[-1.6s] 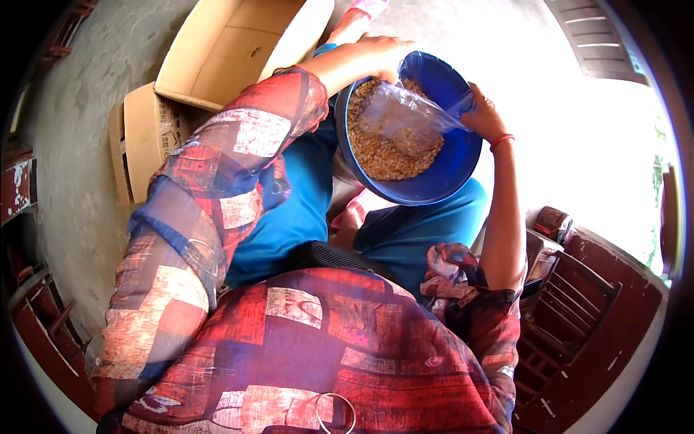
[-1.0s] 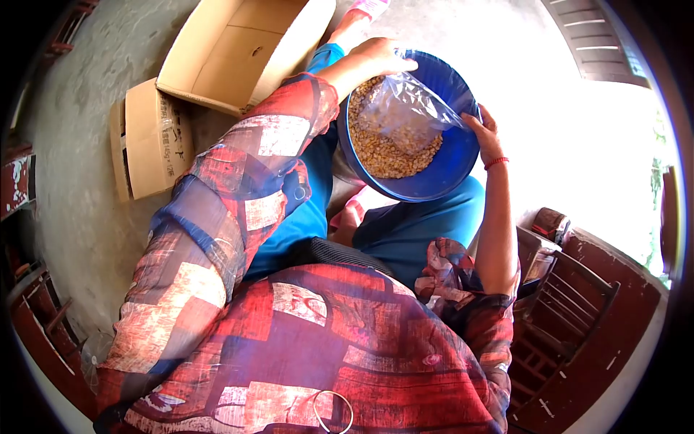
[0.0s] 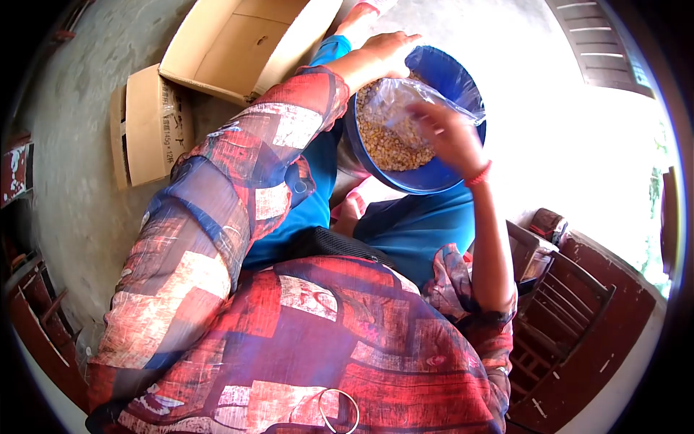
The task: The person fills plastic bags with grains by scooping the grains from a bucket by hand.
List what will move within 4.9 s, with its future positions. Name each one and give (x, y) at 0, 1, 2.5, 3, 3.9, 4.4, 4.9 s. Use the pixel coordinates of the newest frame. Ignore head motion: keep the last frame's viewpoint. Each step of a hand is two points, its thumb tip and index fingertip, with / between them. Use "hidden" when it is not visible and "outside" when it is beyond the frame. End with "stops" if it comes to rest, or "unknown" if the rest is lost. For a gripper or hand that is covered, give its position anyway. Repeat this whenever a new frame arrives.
clear plastic bag of grains: (401, 106) (416, 104) (414, 104) (416, 105) (412, 109) (404, 106) (416, 106)
right hand: (425, 124)/(412, 112) (388, 143)/(385, 148) (366, 148)/(357, 140) (383, 167)/(383, 161) (443, 76)/(433, 81) (424, 115)/(417, 119) (400, 163)/(401, 158)

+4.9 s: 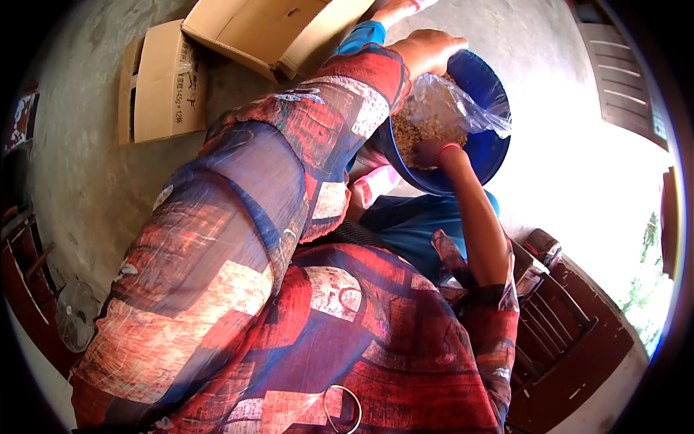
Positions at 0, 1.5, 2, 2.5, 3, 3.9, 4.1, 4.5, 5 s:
clear plastic bag of grains: (447, 107) (438, 93) (446, 105) (446, 105) (442, 109) (437, 108) stops
left hand: (439, 63)/(463, 48) (447, 70)/(461, 49) (442, 65)/(463, 47) (443, 65)/(462, 46) (447, 71)/(462, 48) (439, 62)/(459, 47) (436, 62)/(457, 47) (439, 64)/(459, 45) (445, 76)/(468, 42)
right hand: (417, 160)/(418, 156) (421, 117)/(414, 113) (404, 157)/(398, 153) (410, 146)/(407, 149) (490, 84)/(480, 76) (498, 115)/(499, 99) (495, 116)/(497, 99) (495, 119)/(496, 99) (492, 121)/(499, 100)

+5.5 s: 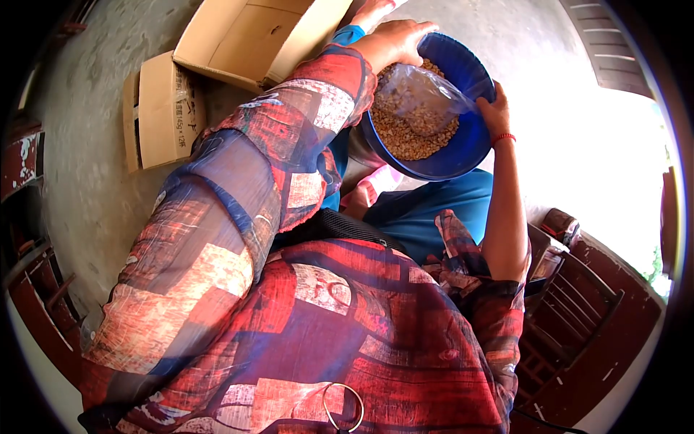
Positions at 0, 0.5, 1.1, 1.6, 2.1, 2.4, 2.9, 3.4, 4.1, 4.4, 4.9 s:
right hand: (479, 97)/(483, 80) (481, 98)/(482, 81) (480, 97)/(482, 82) (481, 97)/(483, 83) (481, 97)/(483, 83) (481, 98)/(484, 82) (482, 98)/(484, 83) (501, 89)/(503, 78) (400, 157)/(394, 149) (401, 154)/(403, 155) (443, 99)/(435, 102)

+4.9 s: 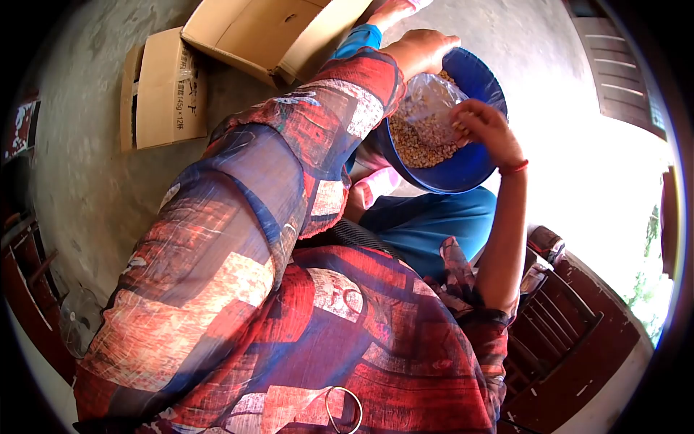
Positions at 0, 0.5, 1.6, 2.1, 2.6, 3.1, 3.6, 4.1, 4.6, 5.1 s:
right hand: (461, 116)/(452, 117) (438, 111)/(429, 105) (422, 164)/(418, 163) (480, 111)/(470, 107) (432, 128)/(422, 122) (409, 164)/(405, 157) (407, 152)/(408, 160) (494, 87)/(482, 81) (550, 208)/(551, 189) unknown

